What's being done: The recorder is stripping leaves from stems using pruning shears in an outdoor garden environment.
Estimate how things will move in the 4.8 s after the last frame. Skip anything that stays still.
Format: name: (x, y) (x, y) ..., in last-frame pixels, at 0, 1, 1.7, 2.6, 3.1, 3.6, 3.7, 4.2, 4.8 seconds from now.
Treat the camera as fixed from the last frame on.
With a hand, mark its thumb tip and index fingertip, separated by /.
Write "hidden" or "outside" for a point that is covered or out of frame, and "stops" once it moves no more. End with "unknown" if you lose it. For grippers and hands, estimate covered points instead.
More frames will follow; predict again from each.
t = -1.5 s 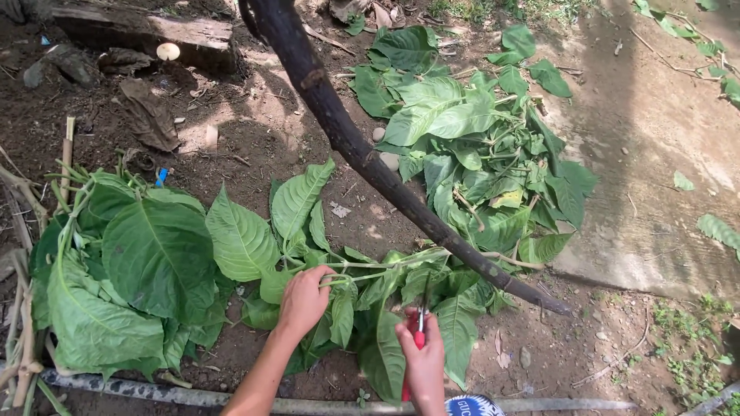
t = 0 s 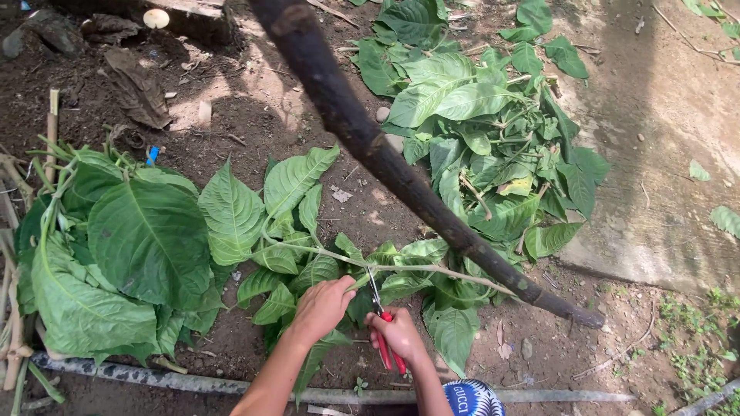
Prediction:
red-handled pruning shears: (383, 320) (234, 313) (251, 276) (313, 269) (294, 315) (292, 307) (291, 308) (297, 299) (346, 312)
long leafy stem: (399, 268) (318, 319) stops
broad dark green leaf: (148, 240) (148, 240) (148, 240) (242, 284) (233, 269) (247, 257) (248, 257) (243, 251) (197, 280)
long light green leaf: (310, 352) (117, 369) (47, 255) outside stops
left hand: (350, 291)/(348, 289) (163, 326)/(144, 291) (126, 283)/(86, 236) (209, 263)/(231, 264) (236, 271)/(248, 266) (253, 273)/(261, 272) (253, 273)/(262, 271) (267, 274)/(275, 270) (183, 281)/(186, 288)
right hand: (372, 318)/(367, 323) (207, 300)/(212, 284) (236, 271)/(244, 243) (295, 275)/(292, 245) (292, 321)/(296, 277) (290, 315)/(289, 269) (288, 316)/(286, 272) (293, 307)/(297, 278) (314, 324)/(316, 301)

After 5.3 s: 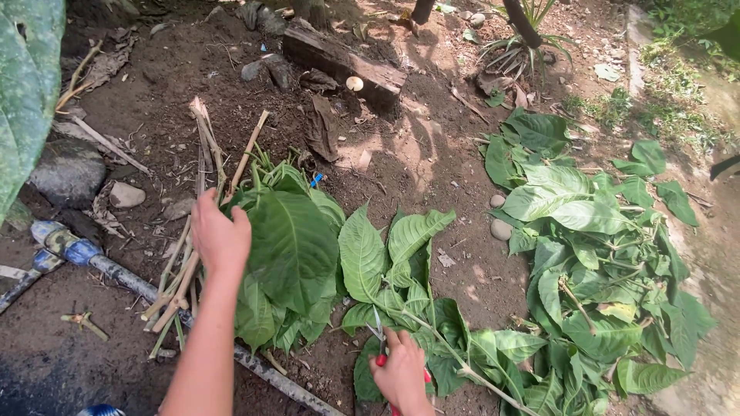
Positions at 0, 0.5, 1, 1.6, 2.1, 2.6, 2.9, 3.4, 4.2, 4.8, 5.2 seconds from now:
red-handled pruning shears: (386, 356) (413, 332) (419, 318) (496, 335) (481, 357) (484, 377) (455, 370) (441, 329) (504, 271) (466, 340) (375, 348)
long leafy stem: (451, 351) (451, 351) (451, 351) (535, 331) (532, 365) (499, 334) (463, 339) (443, 292) (510, 275) (438, 269) (439, 261)
broad dark green leaf: (289, 248) (290, 228) stops
left hand: (240, 208)/(226, 195) (397, 337)/(387, 343) (358, 333)/(354, 331) (427, 308)/(429, 286) (424, 310)/(423, 302) (399, 278)/(399, 269) (397, 263)/(396, 250) (423, 305)/(411, 283) (415, 353)/(386, 317) (365, 322)/(356, 332) (366, 304)/(357, 326)
right hand: (374, 358)/(387, 326) (413, 320)/(401, 305) (420, 304)/(413, 303) (504, 328)/(484, 312) (488, 350)/(467, 332) (484, 365)/(486, 358) (443, 362)/(445, 356) (439, 316)/(429, 312) (519, 261)/(489, 249) (457, 341)/(445, 324) (366, 342)/(358, 348)

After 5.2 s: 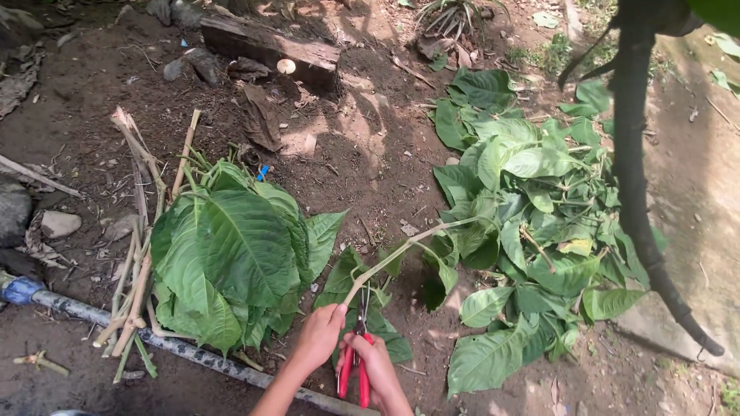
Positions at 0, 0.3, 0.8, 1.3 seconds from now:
long leafy stem: (399, 250) (388, 237) (385, 222) (372, 215)
left hand: (340, 304)/(336, 326) (331, 302)/(329, 325) (324, 310)/(321, 327) (324, 306)/(322, 324)
right hand: (346, 342)/(340, 349) (334, 331)/(332, 348) (335, 346)/(329, 341) (338, 337)/(335, 341)

